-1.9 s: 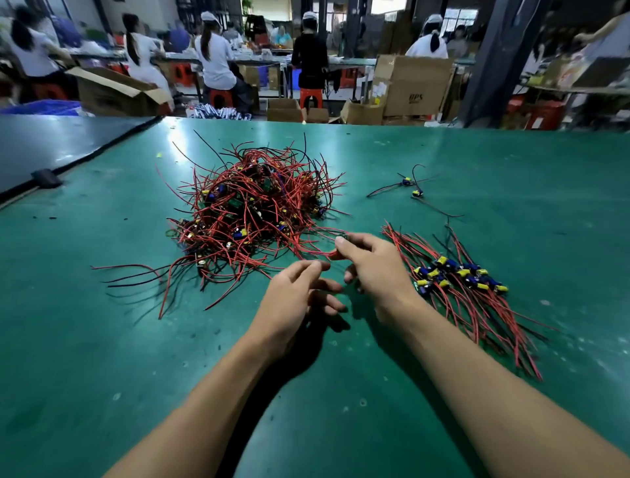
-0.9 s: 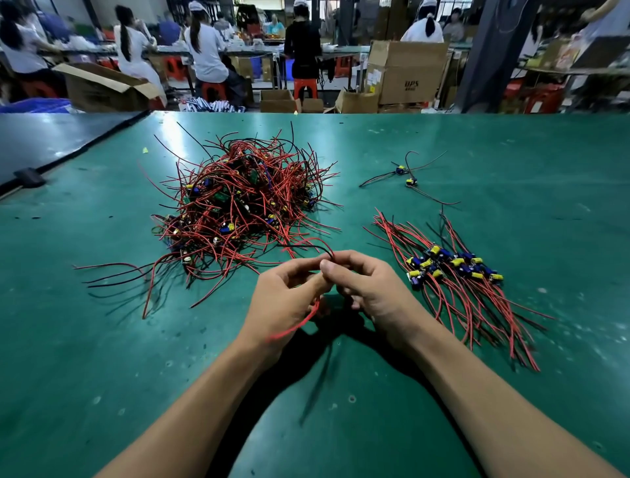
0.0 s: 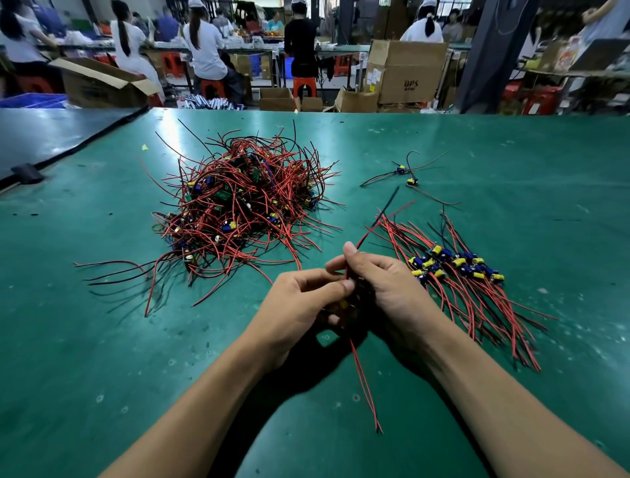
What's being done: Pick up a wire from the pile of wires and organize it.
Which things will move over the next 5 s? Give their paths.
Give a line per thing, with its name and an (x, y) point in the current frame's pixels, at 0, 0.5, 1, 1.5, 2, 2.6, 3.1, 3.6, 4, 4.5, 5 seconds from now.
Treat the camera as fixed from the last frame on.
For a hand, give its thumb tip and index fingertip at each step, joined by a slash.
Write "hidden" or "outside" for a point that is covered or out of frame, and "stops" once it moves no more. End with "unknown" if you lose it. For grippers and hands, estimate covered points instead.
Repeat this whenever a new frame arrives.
small circuit board with red and black wires: (345, 301) (338, 304) (339, 318) (332, 314) (335, 321) (330, 323) (325, 281) (325, 262) (326, 278) (352, 297) (346, 301)
left hand: (351, 287)/(357, 289) (344, 276)/(353, 292) (351, 291)/(356, 302) (344, 279)/(350, 294) (351, 289)/(351, 304) (354, 294)/(353, 309) (318, 259)/(326, 269) (307, 251)/(311, 251) (330, 259)/(338, 284) (349, 292)/(352, 284) (347, 289)/(352, 288)
right hand: (345, 243)/(328, 266) (334, 254)/(337, 276) (364, 236)/(354, 268) (348, 244)/(331, 272) (366, 239)/(354, 260) (388, 242)/(405, 256) (354, 255)/(342, 263) (336, 254)/(343, 280) (337, 270)/(354, 281) (336, 268)/(337, 270) (340, 264)/(347, 263)

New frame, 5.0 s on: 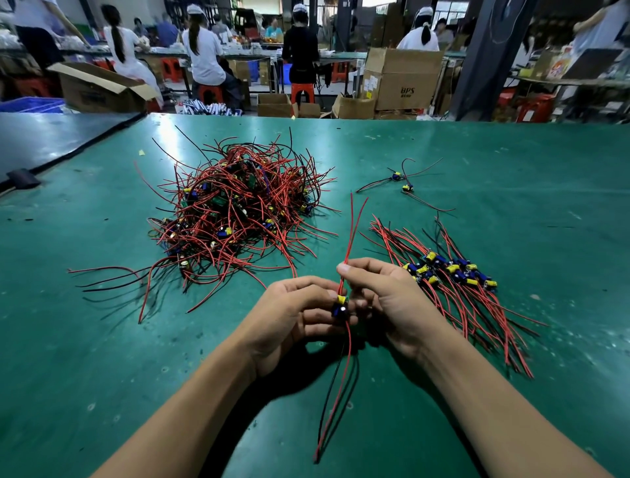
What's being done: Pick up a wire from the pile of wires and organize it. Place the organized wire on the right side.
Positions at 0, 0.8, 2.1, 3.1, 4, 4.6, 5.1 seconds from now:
small circuit board with red and black wires: (341, 307) (330, 314) (326, 319) (342, 292) (389, 274) stops
left hand: (341, 296)/(346, 295) (345, 293)/(337, 301) (348, 300)/(349, 307) (283, 241)/(330, 259) (308, 261)/(325, 275) (270, 253)/(275, 262) (274, 251)/(282, 253)
right hand: (334, 271)/(342, 270) (367, 243)/(352, 260) (384, 250)/(395, 264) (326, 284)/(331, 274) (324, 267)/(322, 274) (276, 236)/(286, 237) (312, 257)/(322, 269)

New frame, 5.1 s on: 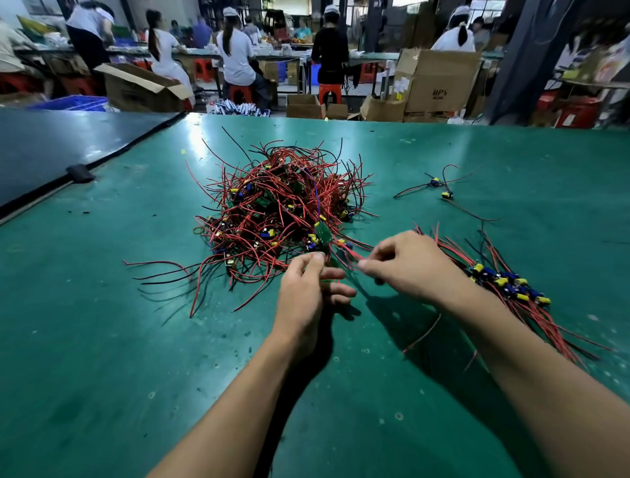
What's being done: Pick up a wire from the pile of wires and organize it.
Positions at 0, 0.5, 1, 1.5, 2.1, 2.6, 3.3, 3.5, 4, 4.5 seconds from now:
small circuit board with red and black wires: (323, 234) (344, 266) (342, 258) (354, 265) (381, 290) (388, 305) (381, 314) (386, 327) (381, 336) (379, 335)
small circuit board with red and black wires: (343, 245) (362, 287) stops
left hand: (321, 255)/(329, 257) (351, 279)/(342, 265) (340, 255)/(337, 259) (359, 264)/(356, 262) (382, 276)/(404, 282) (387, 290)/(403, 299) (389, 296)/(391, 303) (396, 307)/(400, 311) (398, 309)/(401, 321) (393, 300)/(401, 310)
right hand: (358, 262)/(369, 275) (365, 291)/(401, 330) (376, 284)/(381, 306) (428, 290)/(438, 300) (385, 274)/(372, 278) (394, 267)/(384, 277) (388, 274)/(387, 286) (390, 271)/(384, 281) (396, 266)/(399, 283) (400, 263)/(396, 285)

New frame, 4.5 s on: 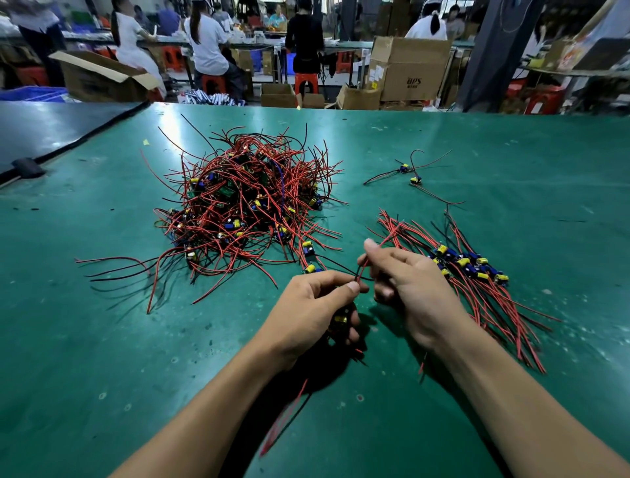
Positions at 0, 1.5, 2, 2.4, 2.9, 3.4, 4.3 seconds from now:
small circuit board with red and black wires: (341, 320) (339, 320) (340, 328) (326, 284) (319, 251) (338, 262) (349, 314)
left hand: (354, 284)/(363, 294) (353, 285)/(360, 303) (362, 295)/(369, 311) (321, 254)/(331, 261) (302, 243)/(310, 247) (325, 246)/(346, 272) (359, 298)/(357, 308)
right hand: (359, 247)/(357, 269) (346, 254)/(337, 278) (399, 226)/(389, 246) (362, 250)/(351, 264) (347, 254)/(340, 275) (370, 255)/(370, 275) (345, 278)/(340, 274)

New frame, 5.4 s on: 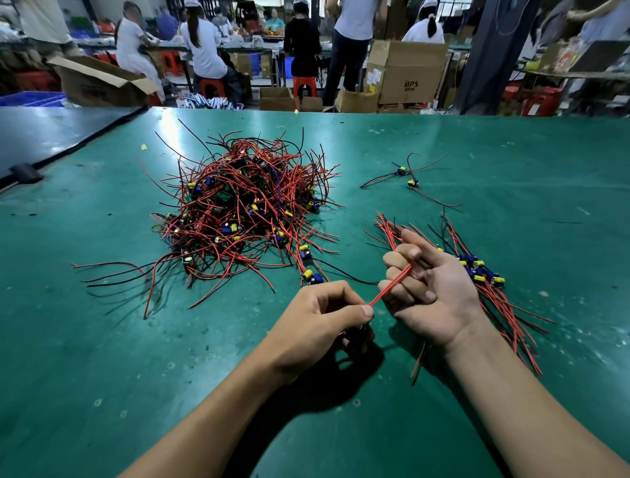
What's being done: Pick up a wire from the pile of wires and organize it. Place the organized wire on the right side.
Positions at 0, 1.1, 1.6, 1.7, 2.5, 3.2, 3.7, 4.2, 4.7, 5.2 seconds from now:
small circuit board with red and black wires: (354, 333) (377, 260) hidden hidden hidden hidden hidden hidden hidden hidden
small circuit board with red and black wires: hidden hidden (310, 284) (306, 283) (352, 285) (353, 291) (350, 323) (354, 337) (344, 330) (347, 339)
left hand: (367, 310)/(363, 318) (320, 261)/(324, 261) (327, 286)/(319, 272) (322, 286)/(315, 278) (363, 293)/(348, 266) (361, 295)/(360, 289) (356, 297)/(363, 306) (368, 310)/(369, 322) (359, 294)/(369, 307) (365, 309)/(364, 322)
right hand: (404, 229)/(410, 252) (361, 266)/(365, 247) (358, 269)/(360, 261) (346, 277)/(349, 281) (348, 261)/(334, 262) (355, 259)/(362, 267) (341, 267)/(338, 278) (388, 232)/(380, 271) (360, 245)/(349, 275) (367, 256)/(367, 279)

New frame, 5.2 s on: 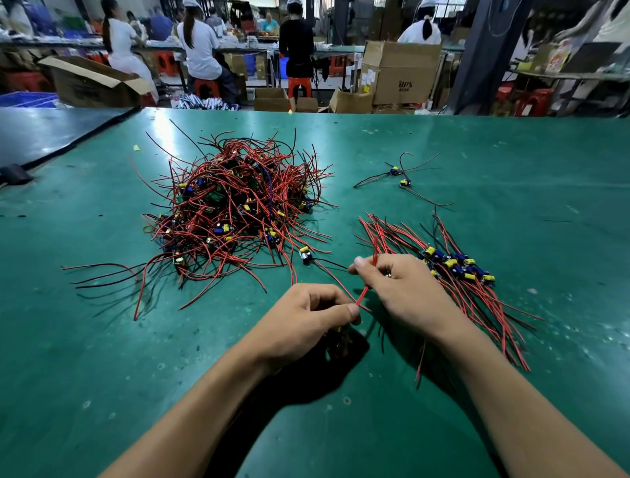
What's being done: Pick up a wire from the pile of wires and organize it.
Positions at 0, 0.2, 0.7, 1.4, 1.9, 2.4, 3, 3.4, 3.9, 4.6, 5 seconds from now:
small circuit board with red and black wires: (339, 338) (338, 338) (334, 333) (331, 310) (304, 261) (327, 255) (327, 286) (335, 298) (346, 316) (335, 314) (337, 322)
left hand: (356, 309)/(355, 321) (356, 307)/(356, 321) (352, 303)/(357, 315) (331, 275)/(337, 287) (291, 245)/(296, 251) (314, 264)/(323, 248) (334, 276)/(339, 273) (341, 284)/(340, 285) (355, 303)/(348, 301) (343, 293)/(349, 298) (352, 301)/(355, 305)
right hand: (359, 256)/(359, 278) (366, 249)/(361, 278) (365, 237)/(345, 271) (361, 244)/(342, 264) (298, 321)/(322, 310) (350, 254)/(346, 276) (335, 268)/(335, 277) (338, 269)/(336, 280) (333, 264)/(337, 295) (338, 254)/(318, 275) (335, 262)/(338, 282)

